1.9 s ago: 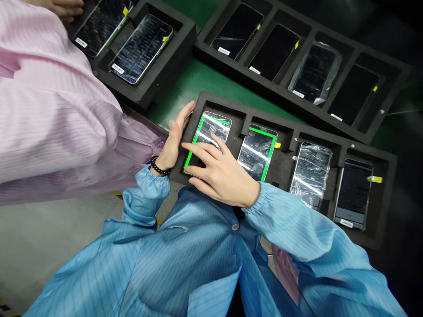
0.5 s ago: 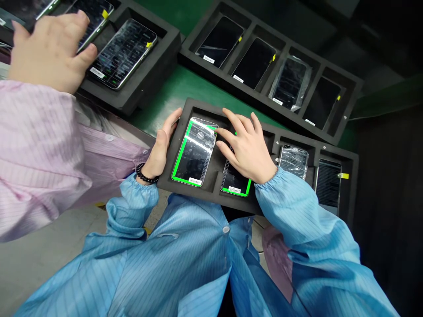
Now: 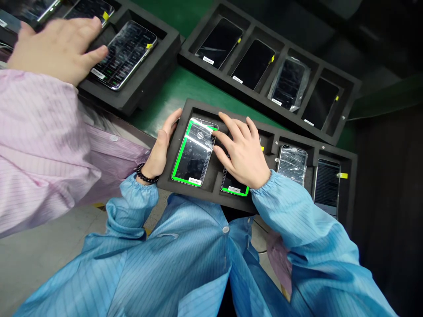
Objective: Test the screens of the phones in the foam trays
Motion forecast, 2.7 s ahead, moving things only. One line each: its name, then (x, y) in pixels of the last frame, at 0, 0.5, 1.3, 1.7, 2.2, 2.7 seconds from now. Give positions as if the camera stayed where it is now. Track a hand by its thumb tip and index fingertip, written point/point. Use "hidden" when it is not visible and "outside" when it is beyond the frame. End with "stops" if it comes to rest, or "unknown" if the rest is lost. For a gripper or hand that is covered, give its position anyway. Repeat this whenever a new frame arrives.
left hand: (157, 131)/(183, 110) (152, 131)/(183, 110) (156, 131)/(183, 110) (156, 130)/(183, 110) (233, 36)/(236, 62) (233, 44)/(228, 71)
right hand: (214, 146)/(214, 136) (212, 148)/(212, 140) (204, 186)/(202, 175) (203, 194)/(199, 185) (259, 166)/(251, 151) (245, 148)/(240, 138)

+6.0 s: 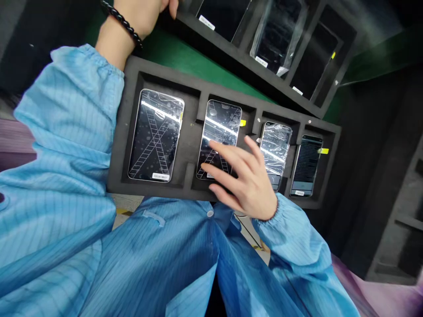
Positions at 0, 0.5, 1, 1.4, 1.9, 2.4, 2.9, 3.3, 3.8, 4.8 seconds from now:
right hand: (215, 182)/(207, 167) (247, 132)/(244, 117) (234, 144)/(230, 130) (218, 171)/(213, 157) (211, 185)/(201, 175) (210, 118)/(210, 105) (219, 151)/(215, 134) (227, 173)/(222, 155) (245, 195)/(236, 188) (168, 128)/(171, 117)

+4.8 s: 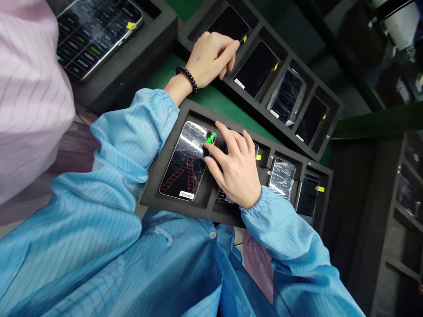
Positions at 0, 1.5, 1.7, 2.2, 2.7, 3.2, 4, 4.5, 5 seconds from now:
left hand: (245, 34)/(229, 74) (251, 31)/(228, 75) (250, 32)/(228, 75) (250, 32)/(227, 75) (250, 33)/(227, 74) (250, 36)/(229, 76) (240, 39)/(229, 73) (239, 41)/(230, 73) (248, 36)/(229, 71)
right hand: (205, 157)/(204, 147) (207, 207)/(199, 197) (201, 214)/(193, 203) (198, 198)/(191, 187) (197, 214)/(191, 201) (195, 181)/(190, 171) (187, 135)/(185, 129) (189, 129)/(185, 124) (251, 150)/(232, 132)

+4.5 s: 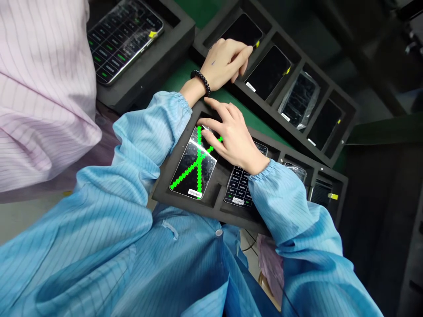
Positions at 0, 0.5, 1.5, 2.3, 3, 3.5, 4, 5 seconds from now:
left hand: (253, 47)/(242, 78) (262, 42)/(241, 75) (250, 80)/(249, 94) (178, 178)/(206, 160) (167, 213)/(183, 187) (168, 215)/(184, 189) (168, 217)/(181, 186) (254, 175)/(255, 156)
right hand: (201, 130)/(197, 126) (263, 151)/(244, 134) (279, 187)/(278, 168) (278, 204)/(272, 192) (236, 222)/(232, 201) (234, 222)/(233, 200) (235, 220)/(235, 197) (265, 221)/(263, 193)

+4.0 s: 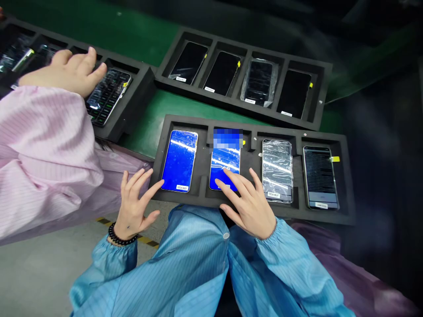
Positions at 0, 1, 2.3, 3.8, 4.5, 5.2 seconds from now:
smartphone with protective film and yellow tab: (225, 161) (225, 161) (232, 174) (273, 254) (292, 252) (311, 262)
left hand: (160, 209)/(163, 181) (212, 154)/(216, 140) (242, 152)/(232, 143) (276, 240)/(276, 211) (296, 230)/(290, 199) unknown
right hand: (220, 202)/(216, 182) (238, 193)/(231, 168) (296, 217)/(279, 196) outside/(317, 312) (373, 234)/(319, 213) (384, 231)/(320, 212)

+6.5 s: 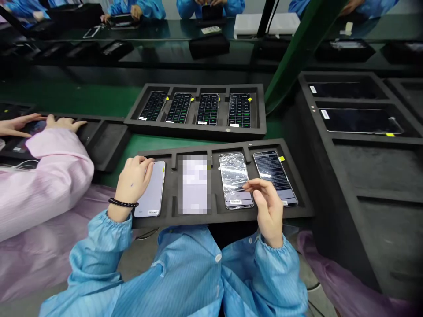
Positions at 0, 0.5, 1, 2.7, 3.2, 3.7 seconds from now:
smartphone with protective film and yellow tab: (151, 188) (144, 189) (184, 217) hidden (213, 230) (214, 239)
left hand: (158, 164)/(158, 167) (140, 174)/(139, 165) (177, 202)/(180, 186) unknown
right hand: (255, 190)/(249, 184) (250, 188)/(242, 186) (209, 198)/(219, 203) unknown

